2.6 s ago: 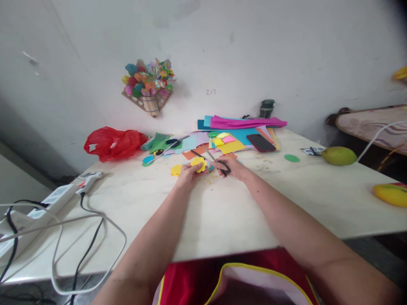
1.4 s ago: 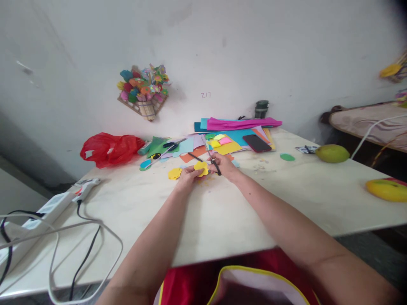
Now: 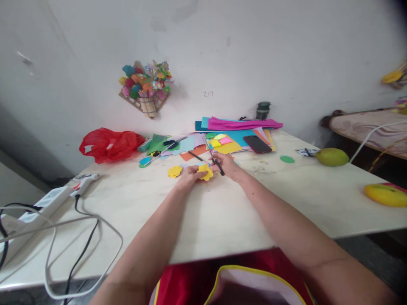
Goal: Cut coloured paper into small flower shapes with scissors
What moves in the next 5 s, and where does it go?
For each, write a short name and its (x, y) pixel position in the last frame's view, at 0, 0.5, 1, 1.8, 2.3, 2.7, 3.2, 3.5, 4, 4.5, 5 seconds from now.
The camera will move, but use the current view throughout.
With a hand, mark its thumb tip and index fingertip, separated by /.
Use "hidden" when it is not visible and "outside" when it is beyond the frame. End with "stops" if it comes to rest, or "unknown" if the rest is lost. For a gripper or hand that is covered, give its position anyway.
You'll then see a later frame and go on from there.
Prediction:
yellow paper flower: (205, 173) (197, 163) stops
black-handled scissors: (214, 160) (213, 163) (210, 167) stops
left hand: (208, 173)/(208, 173) (200, 165)/(199, 163) (199, 164)/(197, 163) stops
right hand: (209, 170)/(211, 160) (206, 171)/(209, 166) (204, 171)/(209, 173) (203, 173)/(208, 174) (202, 171)/(207, 174) (202, 172)/(207, 173) (202, 174)/(207, 174) (202, 174)/(207, 174) (202, 174)/(209, 173) stops

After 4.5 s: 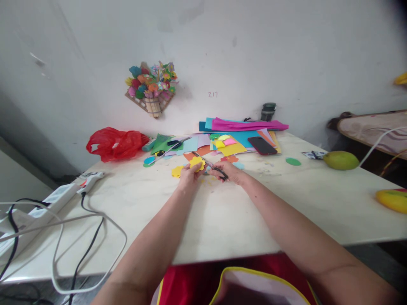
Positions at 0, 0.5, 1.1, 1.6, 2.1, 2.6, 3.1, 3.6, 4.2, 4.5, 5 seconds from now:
black-handled scissors: (212, 168) (213, 167) (218, 162) (217, 160) (216, 163) (215, 168) stops
left hand: (203, 163)/(200, 162) (202, 164)/(200, 162) (205, 166)/(203, 164) (208, 167)/(207, 165) (207, 166)/(205, 165) (206, 166)/(203, 165) (207, 168)/(207, 168) stops
right hand: (208, 175)/(212, 174) (209, 176)/(213, 174) (212, 170)/(214, 164) (210, 167)/(213, 160) (209, 171)/(211, 164) (211, 175)/(214, 173) (212, 177)/(218, 179) (214, 178)/(219, 179) (214, 179)/(216, 177) stops

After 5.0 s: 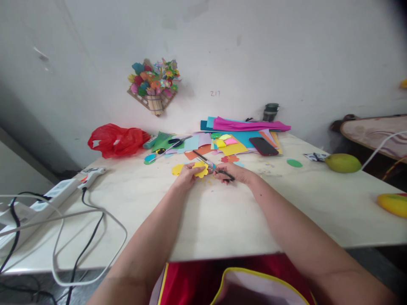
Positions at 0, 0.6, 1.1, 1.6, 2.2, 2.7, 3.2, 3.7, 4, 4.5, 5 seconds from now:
yellow paper flower: (201, 169) (201, 169) (200, 169) (200, 169) (200, 168) (199, 168) (202, 168) (207, 169) (209, 168) (207, 166) (209, 172)
black-handled scissors: (216, 169) (216, 169) (216, 170) (215, 170) (216, 170) (216, 170) (219, 163) (218, 160) stops
left hand: (205, 168)/(206, 167) (205, 168)/(205, 166) (204, 167)/(204, 166) (204, 167)/(204, 166) (204, 167)/(205, 167) (204, 167)/(205, 167) (204, 167)/(206, 167) (207, 169)/(208, 169) (198, 159)/(204, 166) (205, 167)/(202, 168) (208, 172)/(204, 174)
right hand: (214, 179)/(215, 176) (213, 179)/(214, 175) (213, 179)/(215, 176) (214, 180)/(215, 177) (213, 179)/(215, 177) (213, 179)/(216, 177) (213, 171)/(215, 165) (212, 169)/(215, 161) (214, 165)/(217, 159) (211, 168)/(214, 161) (214, 167)/(216, 159)

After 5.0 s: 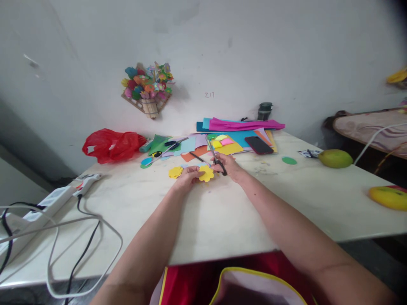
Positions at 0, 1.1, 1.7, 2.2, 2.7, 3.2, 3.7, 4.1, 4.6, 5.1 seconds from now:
yellow paper flower: (206, 174) (204, 173) (199, 167) (195, 164) stops
black-handled scissors: (216, 160) (215, 160) (214, 162) (211, 167) stops
left hand: (205, 173)/(201, 175) (205, 173)/(202, 174) (202, 169)/(202, 167) (198, 164)/(198, 163) stops
right hand: (211, 169)/(212, 160) (210, 168)/(211, 160) (207, 171)/(209, 164) (206, 173)/(210, 175) (205, 174)/(209, 176) stops

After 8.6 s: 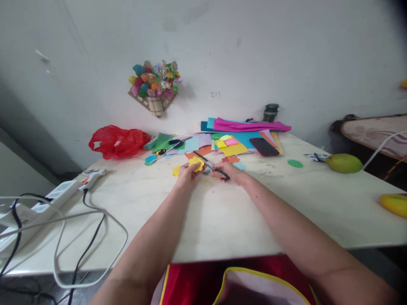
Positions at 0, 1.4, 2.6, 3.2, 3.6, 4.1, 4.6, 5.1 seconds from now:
yellow paper flower: (196, 164) (197, 165) (197, 165) (198, 166) (203, 168) (204, 168) (205, 167) (206, 171)
right hand: (209, 177)/(212, 174) (210, 178)/(212, 175) (210, 176)/(211, 175) (211, 174)/(213, 175) (211, 177)/(213, 175) (211, 178)/(213, 174) (209, 177)/(212, 174) (211, 172)/(215, 165)

